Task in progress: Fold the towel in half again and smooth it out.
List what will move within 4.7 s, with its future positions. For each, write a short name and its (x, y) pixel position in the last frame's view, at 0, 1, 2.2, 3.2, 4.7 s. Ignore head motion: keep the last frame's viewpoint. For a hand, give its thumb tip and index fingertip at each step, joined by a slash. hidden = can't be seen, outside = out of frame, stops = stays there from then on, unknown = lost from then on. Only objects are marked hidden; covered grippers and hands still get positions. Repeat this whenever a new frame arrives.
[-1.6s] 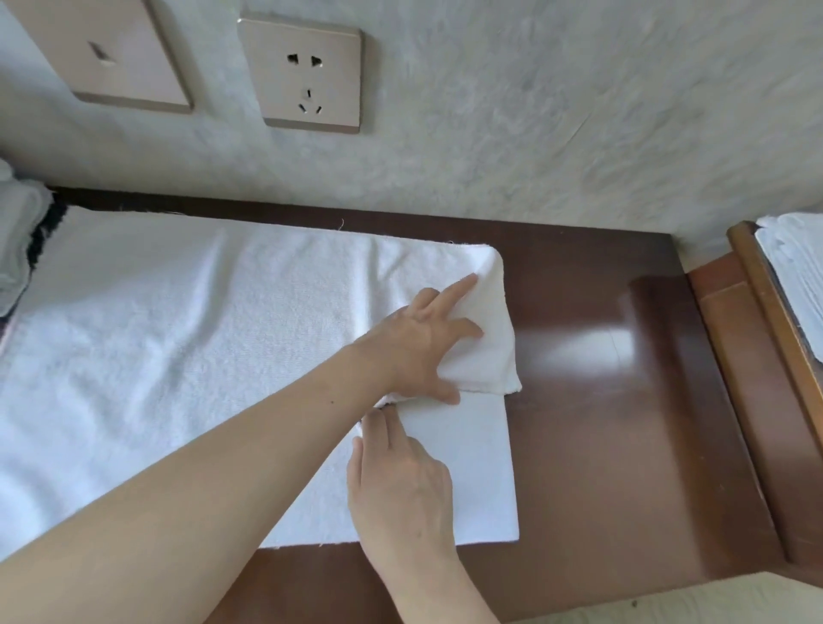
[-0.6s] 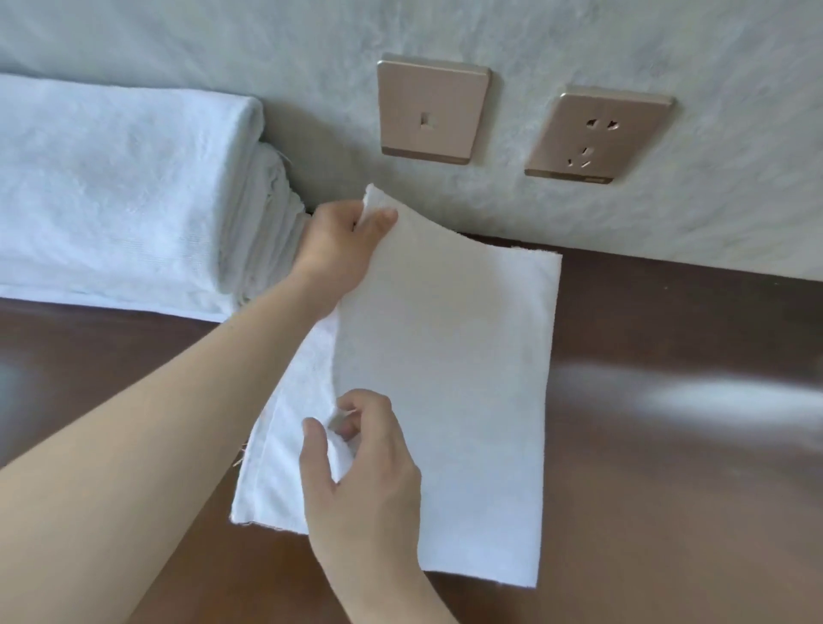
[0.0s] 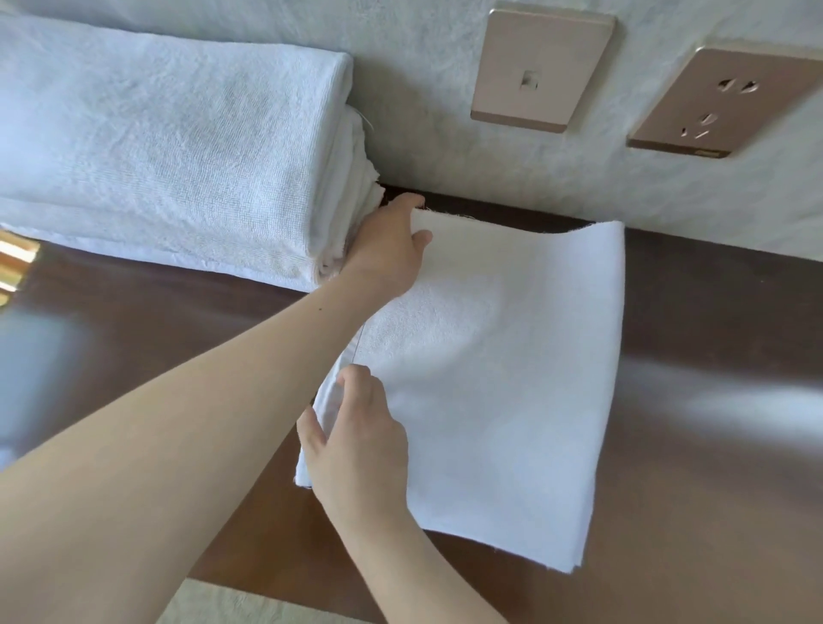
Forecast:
white hand towel with frayed edges: (476, 386) (487, 392) (594, 372) (611, 364) (613, 375)
left hand: (423, 225)/(415, 192) (392, 435)/(378, 370) (513, 335)/(503, 272) (448, 377)/(460, 350) (491, 471)/(459, 430)
right hand: (303, 398)/(336, 382) (498, 449)/(496, 378) (567, 333)/(582, 282) (577, 323)/(598, 276) (502, 346)/(516, 289)

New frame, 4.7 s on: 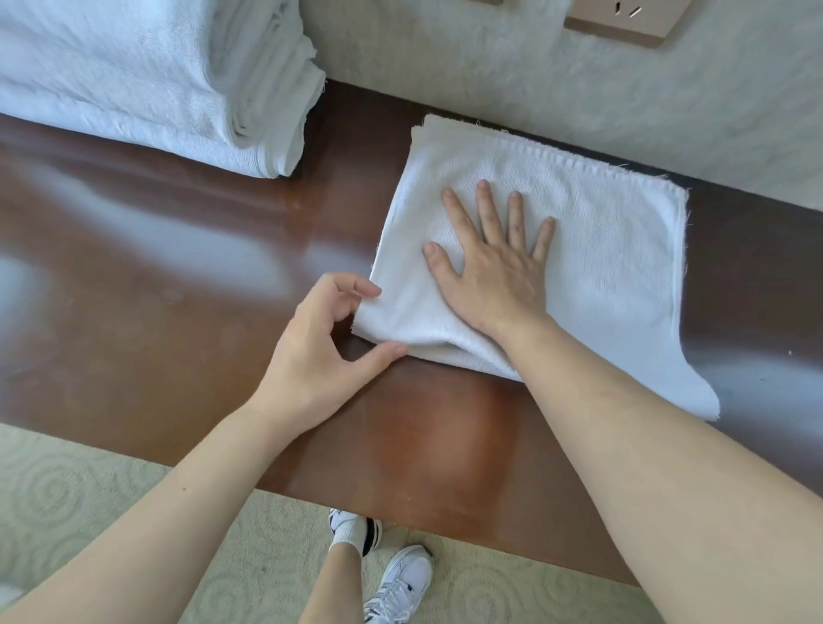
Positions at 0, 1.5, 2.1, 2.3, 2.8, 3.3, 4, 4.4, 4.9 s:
white hand towel with frayed edges: (534, 264) (523, 278) (524, 270) (524, 270) (524, 270) (524, 270) (524, 270) (538, 285) (536, 296)
left hand: (403, 347)/(372, 301) (343, 357)/(312, 341) (440, 192)/(450, 155) (429, 172)/(440, 139) (469, 303)/(471, 248) (508, 333)/(498, 269) (645, 367)/(671, 333) (652, 372)/(673, 336) (640, 394)/(672, 335)
right hand: (432, 241)/(453, 189) (431, 239)/(454, 188) (456, 244)/(470, 185) (455, 246)/(472, 186) (498, 249)/(486, 211) (667, 367)/(692, 338) (649, 421)/(702, 363) (639, 435)/(652, 467) (679, 448)/(694, 476)

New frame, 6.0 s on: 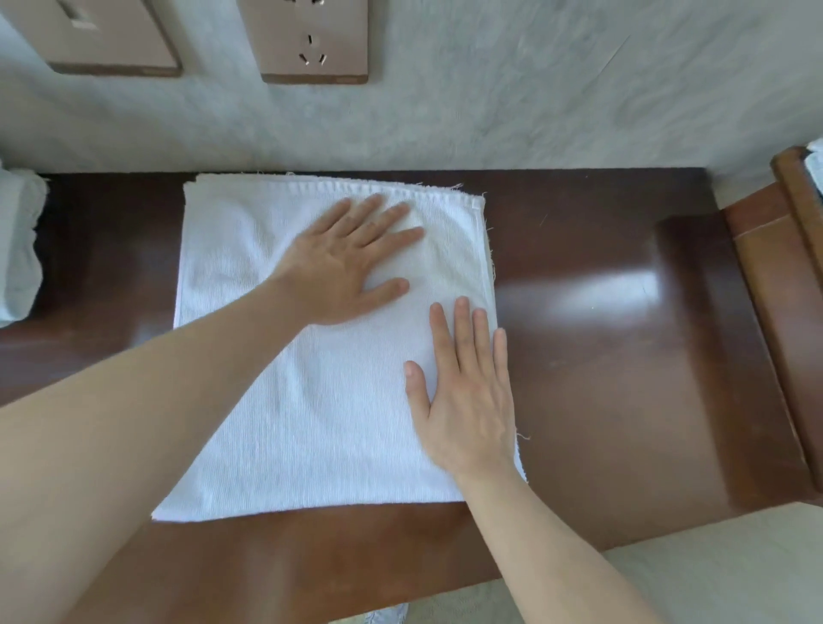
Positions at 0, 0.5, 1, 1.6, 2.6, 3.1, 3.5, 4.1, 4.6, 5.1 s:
white hand towel with frayed edges: (337, 345) (337, 345) (337, 345) (337, 345) (338, 273) (340, 264) (340, 264) (339, 266) (285, 365) hidden
left hand: (406, 276)/(418, 217) (457, 261)/(482, 220) (410, 251)/(429, 218) (267, 556)/(284, 485) (251, 189)/(239, 177) (299, 252)/(278, 198) (330, 242)/(329, 191) (209, 244)/(148, 218) (99, 307)/(116, 329) unknown
right hand: (416, 360)/(444, 307) (419, 359)/(445, 308) (421, 362)/(444, 310) (388, 424)/(390, 360) (413, 191)/(416, 186) (380, 246)/(391, 198) (338, 260)/(340, 209) (448, 254)/(496, 239) (425, 303)/(426, 341) outside

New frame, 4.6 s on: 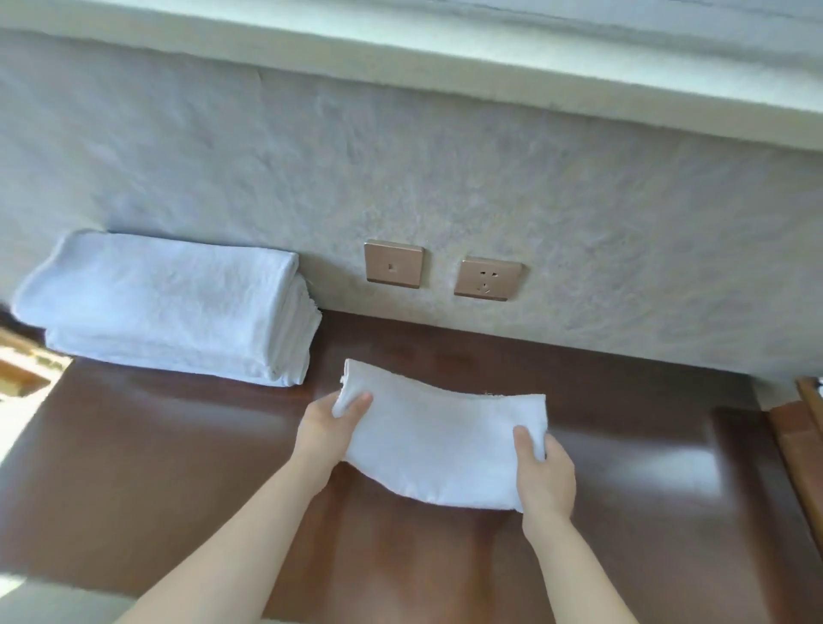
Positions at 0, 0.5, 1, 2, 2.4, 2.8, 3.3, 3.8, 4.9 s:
white hand towel with frayed edges: (444, 444) (306, 358) (125, 247) (164, 287) (157, 289) stops
left hand: (369, 392)/(370, 404) (166, 314)/(172, 315) outside/(1, 203) (47, 270)/(44, 221) (164, 259)/(192, 228) (99, 250)/(112, 222) (148, 258)/(178, 232) (139, 258)/(167, 230) (132, 294)/(171, 250)
right hand: (523, 428)/(519, 452) (439, 303)/(446, 336) (252, 226)/(278, 253) (260, 271)/(285, 281) (181, 253)/(196, 230) (209, 269)/(260, 242) (164, 268)/(209, 241) (158, 257)/(207, 229) (230, 290)/(298, 264)

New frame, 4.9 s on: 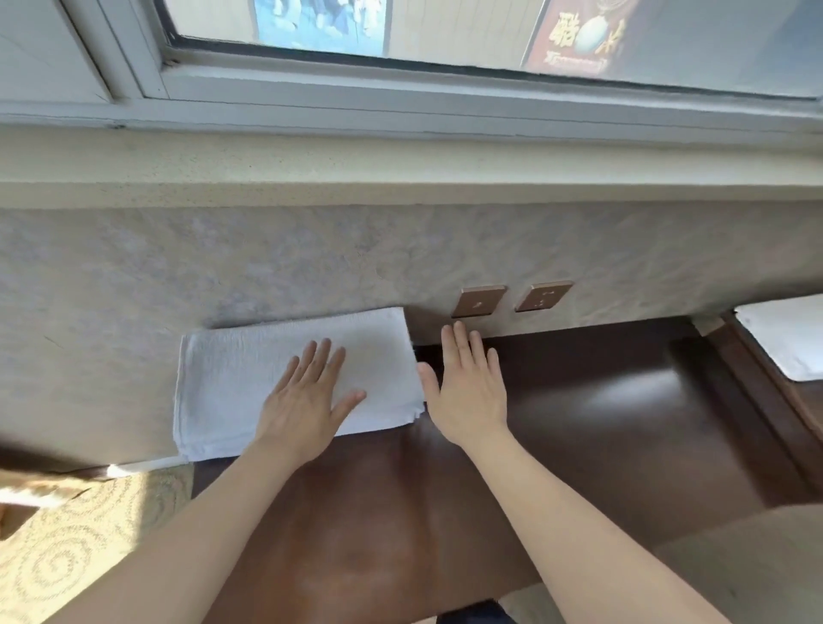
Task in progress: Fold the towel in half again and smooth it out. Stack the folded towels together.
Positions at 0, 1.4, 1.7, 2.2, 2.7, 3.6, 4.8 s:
fluffy white folded towel: (790, 335) (790, 335) (790, 335) (790, 335) (790, 335) (803, 333) (710, 488)
left hand: (360, 387)/(338, 341) outside outside outside outside outside (779, 512)/(744, 532)
right hand: (425, 361)/(451, 326) outside outside outside outside outside (798, 482)/(763, 477)

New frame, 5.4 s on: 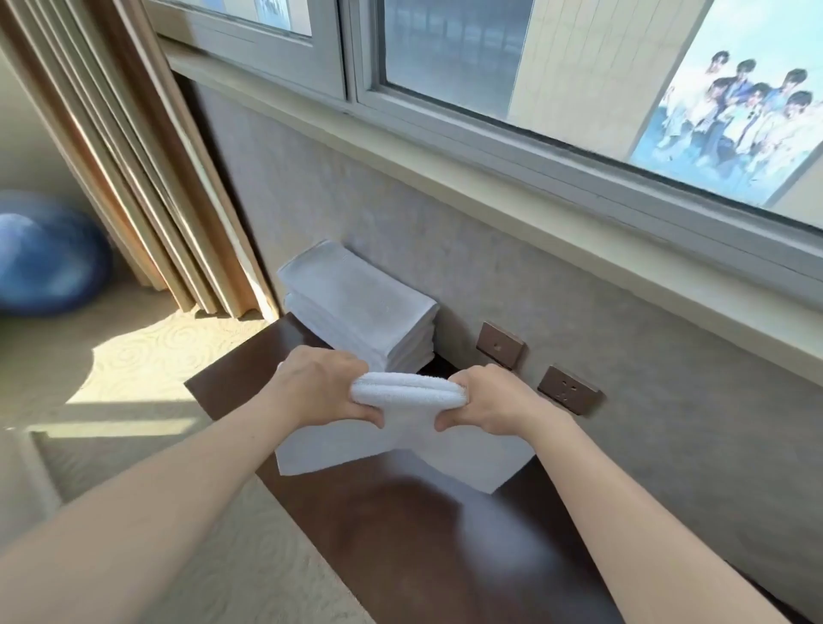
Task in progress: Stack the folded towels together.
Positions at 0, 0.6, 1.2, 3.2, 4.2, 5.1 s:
fluffy white folded towel: (406, 422) (375, 270) (357, 245) (351, 290) (359, 292) (359, 296)
left hand: (387, 419)/(343, 389) (340, 264)/(329, 231) (322, 224)/(320, 207) (323, 237)/(313, 250) (324, 229)/(324, 239) (327, 230)/(315, 247)
right hand: (435, 427)/(454, 414) (387, 255)/(417, 253) (389, 248)/(383, 234) (388, 288)/(382, 293) (418, 278)/(436, 310) (416, 293)/(435, 308)

